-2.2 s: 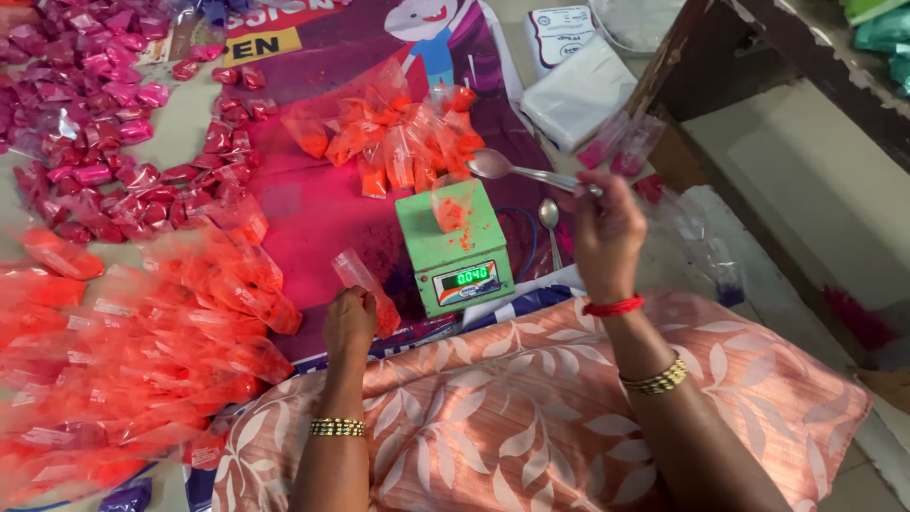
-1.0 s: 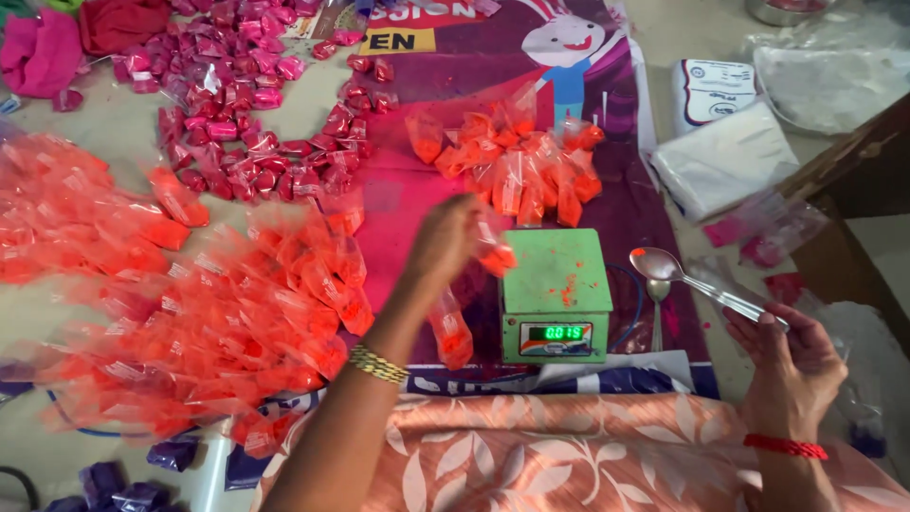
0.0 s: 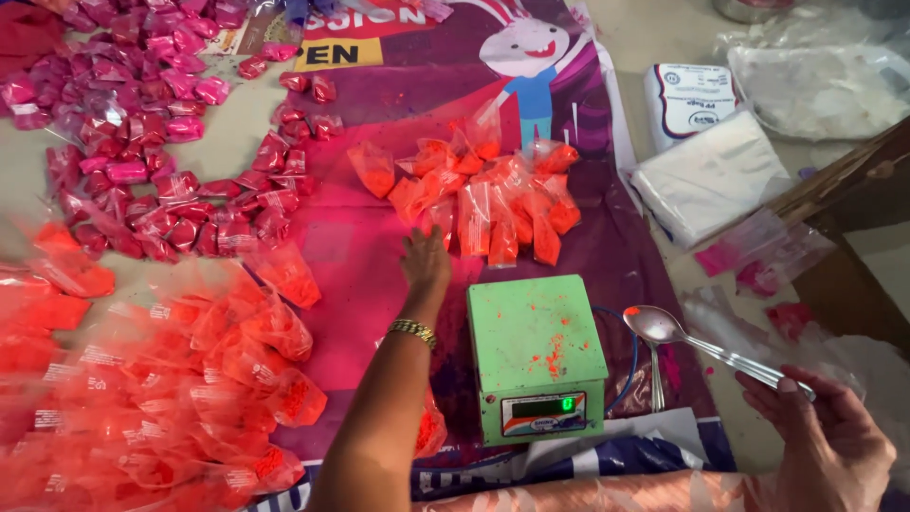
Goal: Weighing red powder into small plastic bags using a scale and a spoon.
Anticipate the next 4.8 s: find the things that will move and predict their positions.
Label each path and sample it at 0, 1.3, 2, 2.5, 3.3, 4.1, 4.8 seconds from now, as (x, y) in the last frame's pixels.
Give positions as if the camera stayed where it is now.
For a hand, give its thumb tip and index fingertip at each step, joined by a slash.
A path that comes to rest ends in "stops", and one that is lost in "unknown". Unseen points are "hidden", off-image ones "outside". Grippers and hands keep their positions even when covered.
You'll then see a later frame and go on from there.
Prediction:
long steel spoon: (711, 348) (712, 353) (698, 351) (698, 349) (707, 359) (702, 359) (692, 350)
small bag of red powder: (439, 222) (377, 241) (380, 289) (382, 312) (533, 334) (530, 323) (523, 299)
left hand: (438, 244)/(436, 231) (373, 229)/(374, 205) (369, 290)/(371, 294) (378, 296)/(367, 292) (527, 305)/(528, 306) (521, 328)/(529, 323) (509, 321)/(525, 298)
right hand: (789, 385)/(784, 380) (786, 386)/(778, 380) (775, 379)/(769, 373) (773, 375)/(765, 369) (792, 394)/(786, 378) (776, 385)/(768, 371) (775, 379)/(768, 367)

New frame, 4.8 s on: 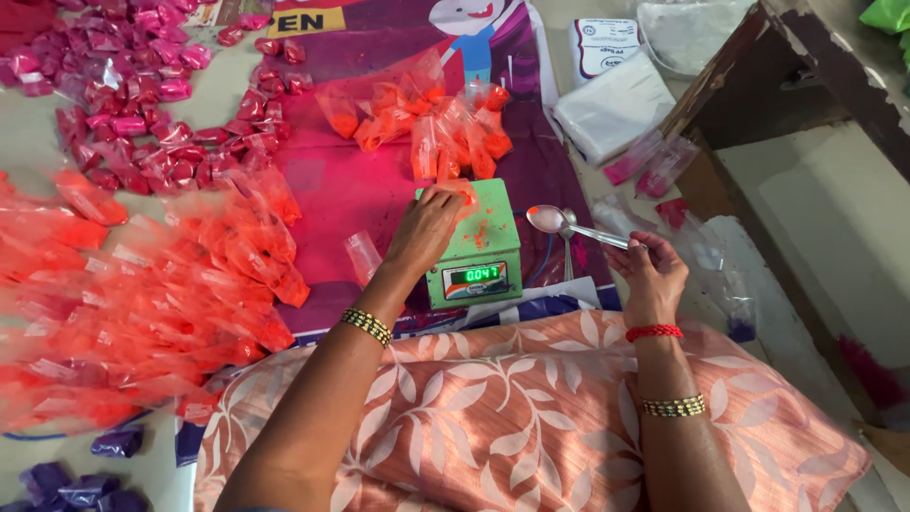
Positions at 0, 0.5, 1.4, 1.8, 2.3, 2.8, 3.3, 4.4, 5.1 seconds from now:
long steel spoon: (583, 230) (549, 234) (565, 217) (559, 221) (534, 233) (382, 259) (390, 273) (474, 184) (627, 198)
left hand: (449, 219)/(460, 200) (348, 254)/(341, 245) (416, 229)/(413, 216) (412, 225)/(409, 214) (329, 236)/(326, 234) (359, 258)/(375, 259) (370, 258)/(390, 268) (358, 255)/(375, 261) (360, 231)/(355, 222)
right hand: (636, 240)/(633, 235) (610, 244)/(607, 240) (616, 237)/(615, 232) (612, 238)/(610, 233) (593, 240)/(590, 235) (394, 251)/(393, 240) (406, 254)/(404, 249) (517, 201)/(509, 186) (680, 230)/(679, 226)

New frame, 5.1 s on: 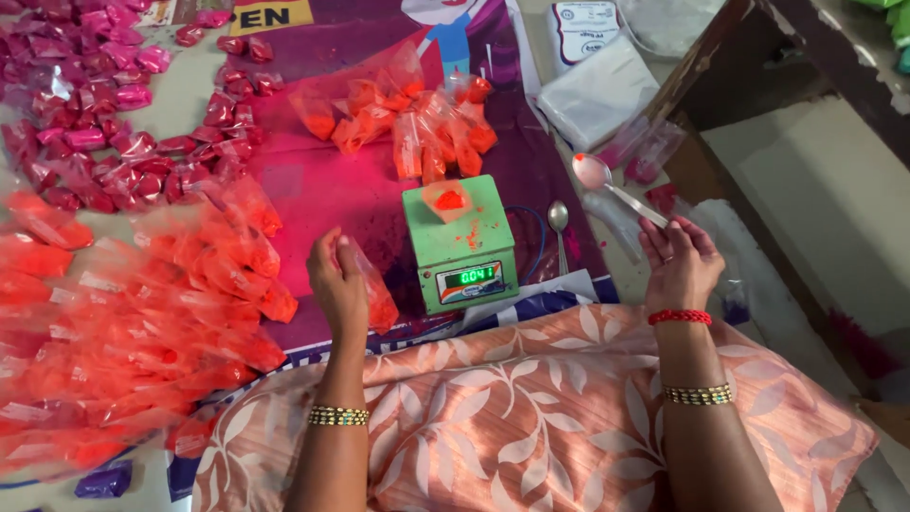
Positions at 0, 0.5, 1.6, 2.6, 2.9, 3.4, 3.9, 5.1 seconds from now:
long steel spoon: (620, 193) (615, 191) (599, 219) (591, 230) (585, 231) (580, 228) (584, 225) (586, 223)
small bag of red powder: (446, 199) (449, 201) hidden (279, 237) stops
small bag of red powder: (351, 134) (351, 134) (351, 134) (337, 150) (367, 127) (367, 239) (341, 212) (430, 226)
left hand: (343, 242)/(337, 232) (456, 207)/(441, 185) (282, 210)/(274, 200) (374, 147)/(368, 149) (358, 118)/(352, 116) (374, 222)/(362, 225) (337, 226)/(333, 218) (419, 192)/(412, 195)
right hand: (675, 225)/(675, 221) (674, 217)/(673, 214) (659, 239)/(657, 237) (651, 247)/(648, 245) (646, 247)/(643, 244) (642, 242)/(638, 240) (645, 240)/(640, 239) (647, 239)/(644, 233)

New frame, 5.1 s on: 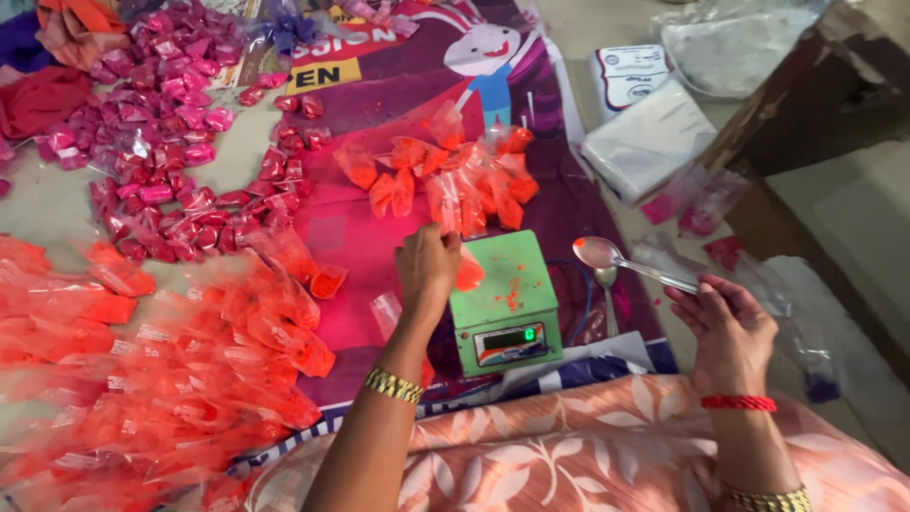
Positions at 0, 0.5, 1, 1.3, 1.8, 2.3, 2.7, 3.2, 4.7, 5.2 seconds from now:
long steel spoon: (634, 266) (646, 268) (633, 276) (626, 274) (617, 271) (561, 287) (546, 292) (573, 279) (588, 273) (512, 249)
left hand: (454, 234)/(447, 236) (429, 241)/(427, 248) (346, 324)/(354, 321) (368, 325)/(373, 327) (374, 326)/(377, 326) (424, 305)/(415, 288) (483, 290)/(469, 263) (390, 348)/(403, 337) (334, 367)/(385, 362) (455, 282)/(433, 254)
right hand: (706, 287)/(702, 280) (718, 292)/(713, 283) (696, 298)/(694, 291) (686, 294)/(685, 287) (681, 290)/(677, 283) (619, 294)/(616, 289) (603, 297)/(599, 292) (634, 299)/(633, 292) (649, 304)/(649, 297) (582, 256)/(577, 248)

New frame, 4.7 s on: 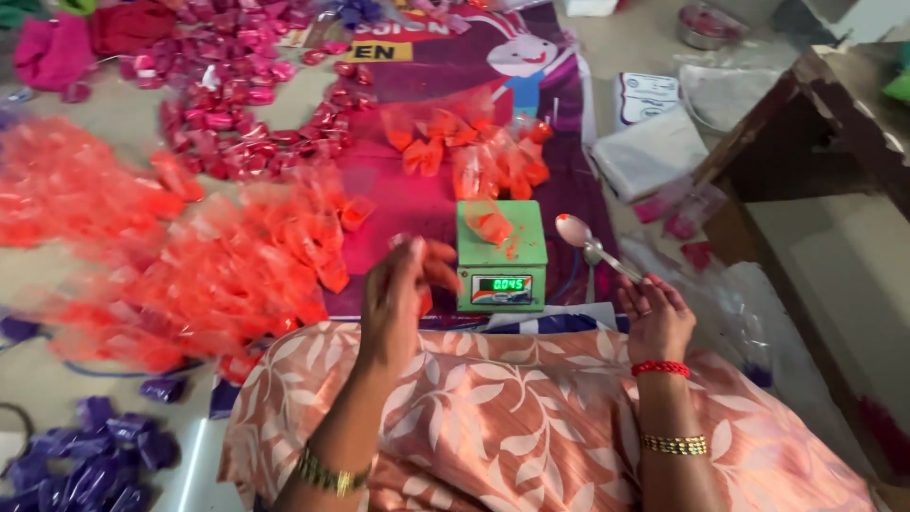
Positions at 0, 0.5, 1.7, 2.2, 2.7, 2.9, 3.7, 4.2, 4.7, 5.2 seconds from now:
long steel spoon: (600, 252) (545, 210) (507, 220) (525, 234) (539, 229) (517, 237) (430, 256) (441, 256) (589, 258) (567, 224)
small bag of red powder: (489, 222) (489, 222) (494, 237) (495, 240) (507, 221) stops
left hand: (411, 245)/(445, 258) (478, 252)/(462, 225) (494, 254)/(479, 226) (499, 260)/(483, 227) (397, 238)/(393, 232) (407, 266)/(397, 260) (408, 273)/(404, 262) (408, 268)/(405, 262) (406, 257)/(404, 249) (419, 247)/(419, 242)
right hand: (649, 283)/(650, 278) (605, 220)/(601, 215) (529, 230)/(530, 218) (559, 238)/(558, 234) (592, 242)/(587, 241) (567, 247)/(561, 244) (455, 266)/(444, 253) (475, 268)/(473, 256) (643, 287)/(639, 282) (607, 244)/(609, 229)

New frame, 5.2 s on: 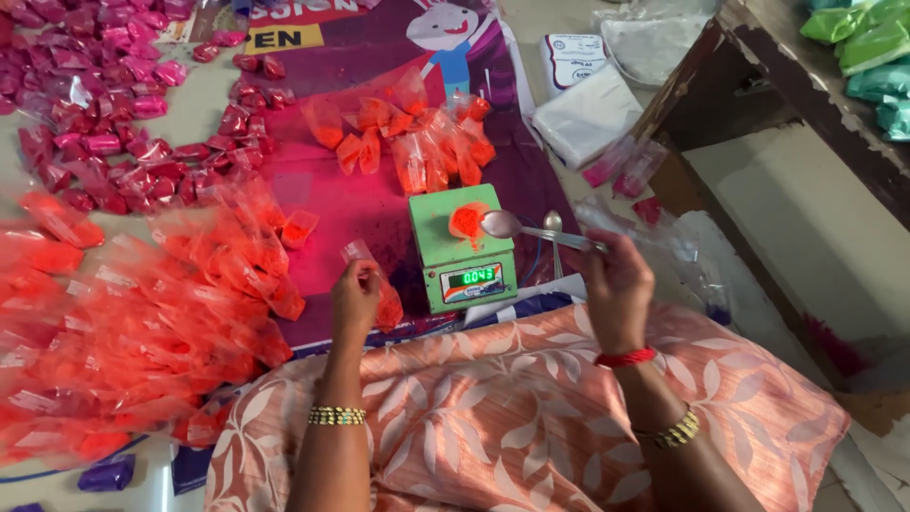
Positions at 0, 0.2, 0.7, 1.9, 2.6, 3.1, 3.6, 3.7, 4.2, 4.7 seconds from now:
long steel spoon: (540, 233) (508, 225) (498, 237) (416, 274) (449, 267) (501, 224) (496, 231) (502, 232) (540, 229) (454, 266)
small bag of red powder: (468, 222) (468, 222) (478, 237) (473, 220) (473, 220) (473, 220) (477, 235) (477, 237) (472, 223) (472, 223)
left hand: (374, 271)/(372, 265) (416, 277)/(416, 266) (483, 277)/(455, 239) (366, 288)/(362, 277) (362, 287)/(362, 279) (445, 269)/(438, 242) (474, 262)/(458, 229) (473, 263)/(456, 230) (374, 265)/(368, 248) (354, 283)/(350, 273)
right hand: (588, 251)/(588, 234) (531, 237)/(529, 225) (525, 243)/(527, 233) (457, 274)/(454, 267) (505, 278)/(501, 267) (523, 247)/(522, 231) (517, 247)/(517, 235) (527, 243)/(529, 233) (592, 243)/(587, 238) (518, 275)/(512, 273)

